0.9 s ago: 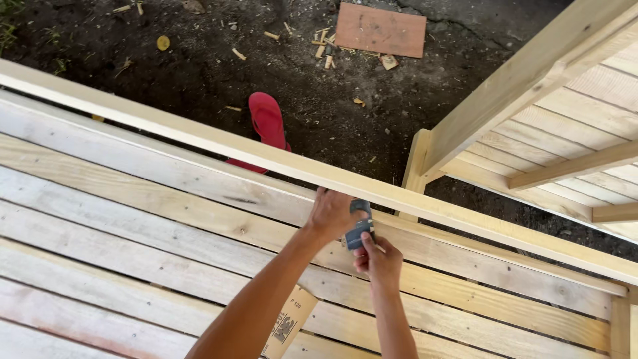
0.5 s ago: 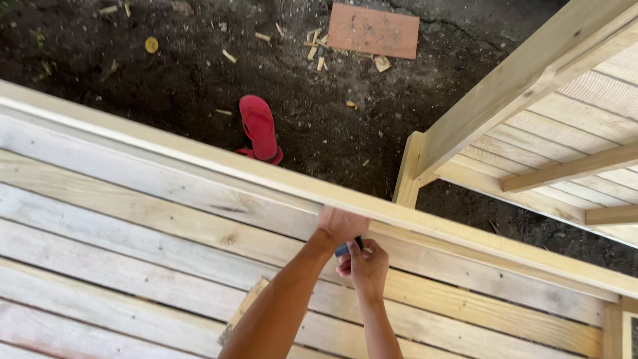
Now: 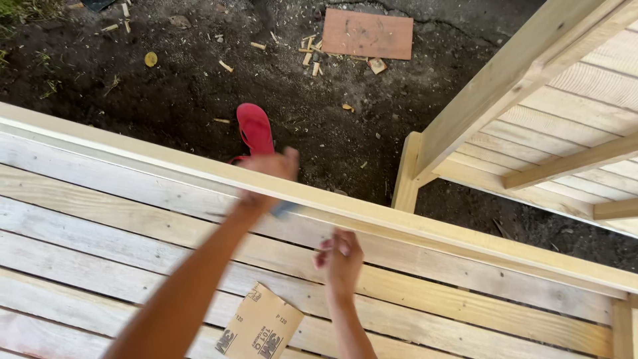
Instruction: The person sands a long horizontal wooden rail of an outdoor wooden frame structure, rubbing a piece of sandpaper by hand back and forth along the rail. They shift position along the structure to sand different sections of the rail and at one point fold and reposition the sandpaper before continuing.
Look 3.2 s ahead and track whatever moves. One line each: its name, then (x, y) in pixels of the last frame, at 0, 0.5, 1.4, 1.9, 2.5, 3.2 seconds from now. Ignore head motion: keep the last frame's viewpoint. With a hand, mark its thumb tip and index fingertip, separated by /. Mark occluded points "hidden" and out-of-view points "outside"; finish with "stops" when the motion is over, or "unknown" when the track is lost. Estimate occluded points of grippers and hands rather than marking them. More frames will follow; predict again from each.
dark folded sandpaper piece: (283, 207) (338, 247) (342, 234) (339, 236) (336, 239) (338, 233)
left hand: (287, 155)/(284, 164) (335, 238)/(327, 249) (334, 225)/(338, 230) (329, 226)/(335, 237) (298, 200)/(298, 205) (296, 172)/(261, 132)
right hand: (335, 232)/(328, 232) (338, 224)/(339, 220) (298, 198)/(324, 201) (300, 203)/(317, 203) (309, 193)/(309, 186) (310, 191)/(326, 195)

